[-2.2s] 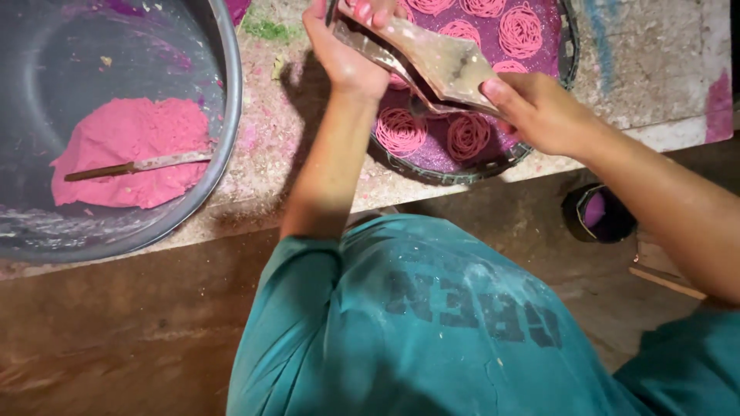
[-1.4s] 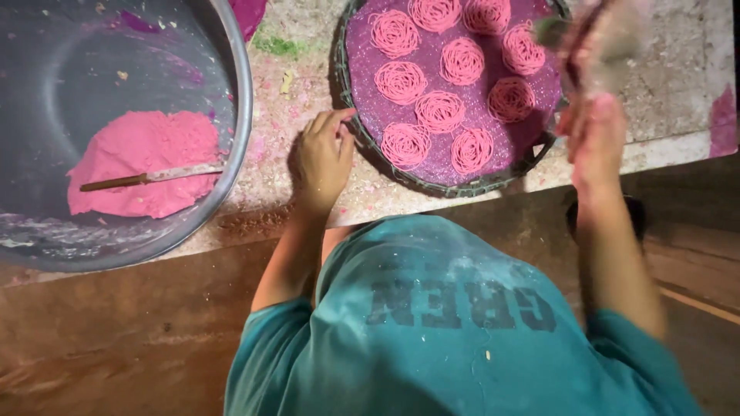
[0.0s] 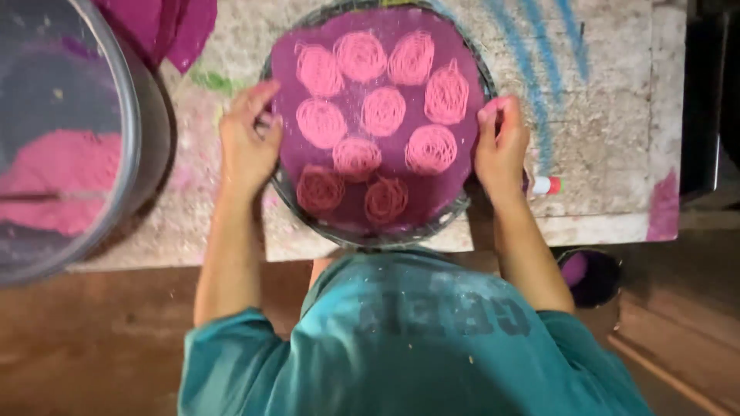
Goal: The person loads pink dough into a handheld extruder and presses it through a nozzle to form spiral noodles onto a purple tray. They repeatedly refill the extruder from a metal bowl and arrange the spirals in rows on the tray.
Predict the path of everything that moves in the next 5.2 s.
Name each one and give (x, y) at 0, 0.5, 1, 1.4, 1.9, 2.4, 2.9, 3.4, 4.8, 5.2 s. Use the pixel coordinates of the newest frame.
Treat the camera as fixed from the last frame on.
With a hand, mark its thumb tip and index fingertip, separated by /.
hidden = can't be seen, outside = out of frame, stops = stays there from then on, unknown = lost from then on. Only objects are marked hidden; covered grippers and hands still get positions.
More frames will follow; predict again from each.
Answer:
wooden handheld dough extruder: hidden (498, 186) (498, 186) (485, 162) (460, 79) (313, 258) (247, 185) (181, 150) outside outside
purple mat with ten pink noodle spirals: (375, 118) (531, 20) outside stops
left hand: (278, 122)/(281, 85) outside (465, 16)/outside (308, 105)/(296, 83) (328, 137)/(324, 90) (230, 315)/(262, 267) (117, 284)/(112, 224) (50, 238)/(100, 209) outside outside
right hand: (489, 111)/(491, 114) outside (619, 127)/(634, 116) (501, 200)/(537, 168) (476, 154)/(462, 158) (293, 305)/(293, 251) (249, 215)/(240, 210) (56, 68)/(9, 76) (57, 181)/(68, 177) outside

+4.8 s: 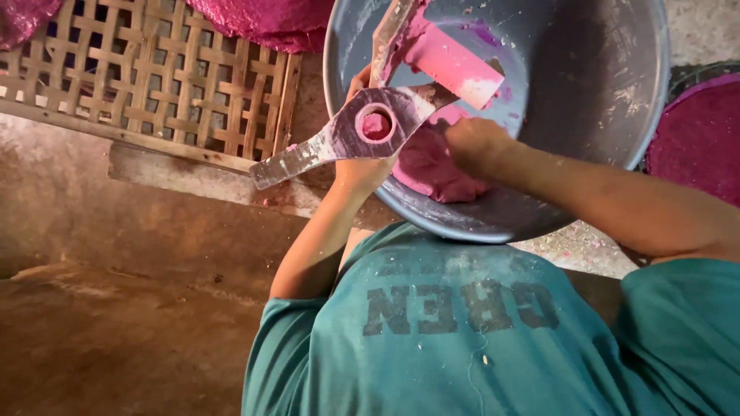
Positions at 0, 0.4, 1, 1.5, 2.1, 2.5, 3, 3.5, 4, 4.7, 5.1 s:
wooden handheld dough extruder: (377, 120) (379, 98) (441, 125) (440, 126) (423, 108) (391, 69) (312, 9) (607, 246) outside outside outside
wooden-handled knife: hidden hidden (545, 112) (527, 143) (530, 139) (451, 134) (441, 126) (414, 169) stops
left hand: (411, 116)/(389, 78) (410, 101)/(392, 62) (459, 138)/(464, 109) (449, 153)/(454, 90) (432, 118)/(425, 54) (407, 77)/(399, 34) (358, 36)/(348, 13) (605, 277)/(628, 251) outside outside outside
right hand: (456, 150)/(460, 148) (445, 191)/(431, 161) (522, 146)/(515, 136) (499, 166)/(497, 149) (505, 158)/(499, 136) (473, 158)/(471, 127) (476, 160)/(464, 137) outside outside outside outside

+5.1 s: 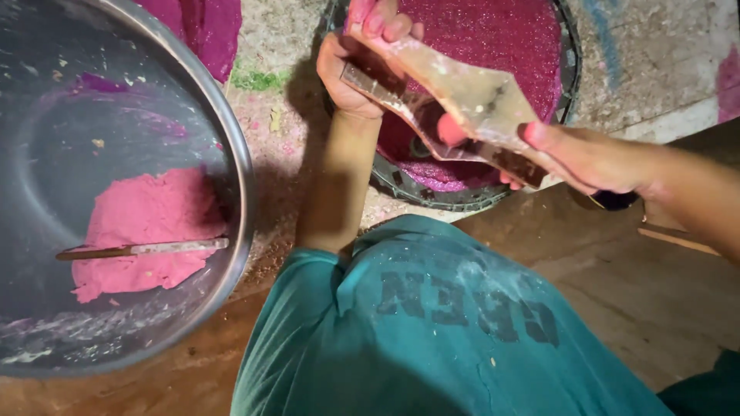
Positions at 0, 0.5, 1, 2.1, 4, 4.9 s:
wooden handheld dough extruder: (462, 106) (447, 103) (457, 98) (495, 61) (449, 17) (466, 40)
left hand: (338, 44)/(359, 22) (300, 7)/(334, 20) unknown
right hand: (538, 131)/(506, 171) (512, 130)/(508, 174) (521, 130)/(520, 174) (561, 95)/(523, 130) (509, 30)/(515, 78) (540, 36)/(511, 86)

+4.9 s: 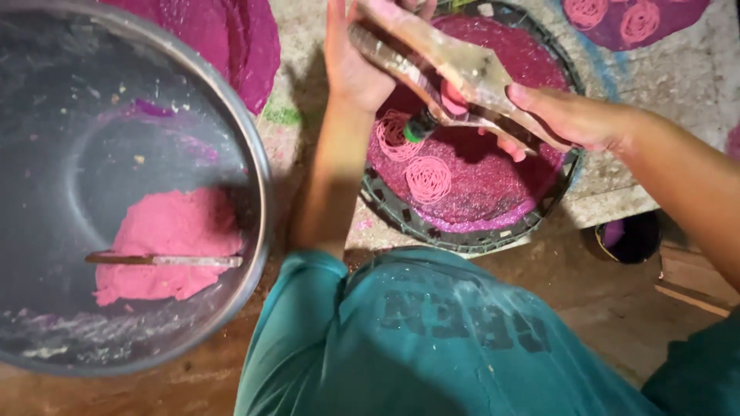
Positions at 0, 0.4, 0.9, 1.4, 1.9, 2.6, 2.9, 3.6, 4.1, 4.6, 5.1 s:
wooden handheld dough extruder: (457, 83) (442, 67) (455, 54) (461, 49) (472, 35) (409, 68) (384, 306) outside outside outside outside
wooden-handled knife: (162, 260) (162, 260) (162, 260) (162, 260) (162, 260) (162, 260) (162, 260) (122, 264) (101, 266) hidden hidden
left hand: (341, 7)/(372, 12) outside/(362, 4) outside outside (402, 1)/(438, 33) (414, 96)/(398, 40) (307, 210)/(292, 163) (11, 320)/(4, 301) outside outside outside
right hand: (522, 83)/(500, 125) (488, 73)/(492, 109) (502, 56)/(510, 100) (509, 52)/(514, 94) (517, 49)/(524, 77) (486, 137)/(505, 70) (455, 364)/(430, 267) outside (102, 293)/(104, 274) (101, 224)/(109, 219) (83, 314)/(71, 289)

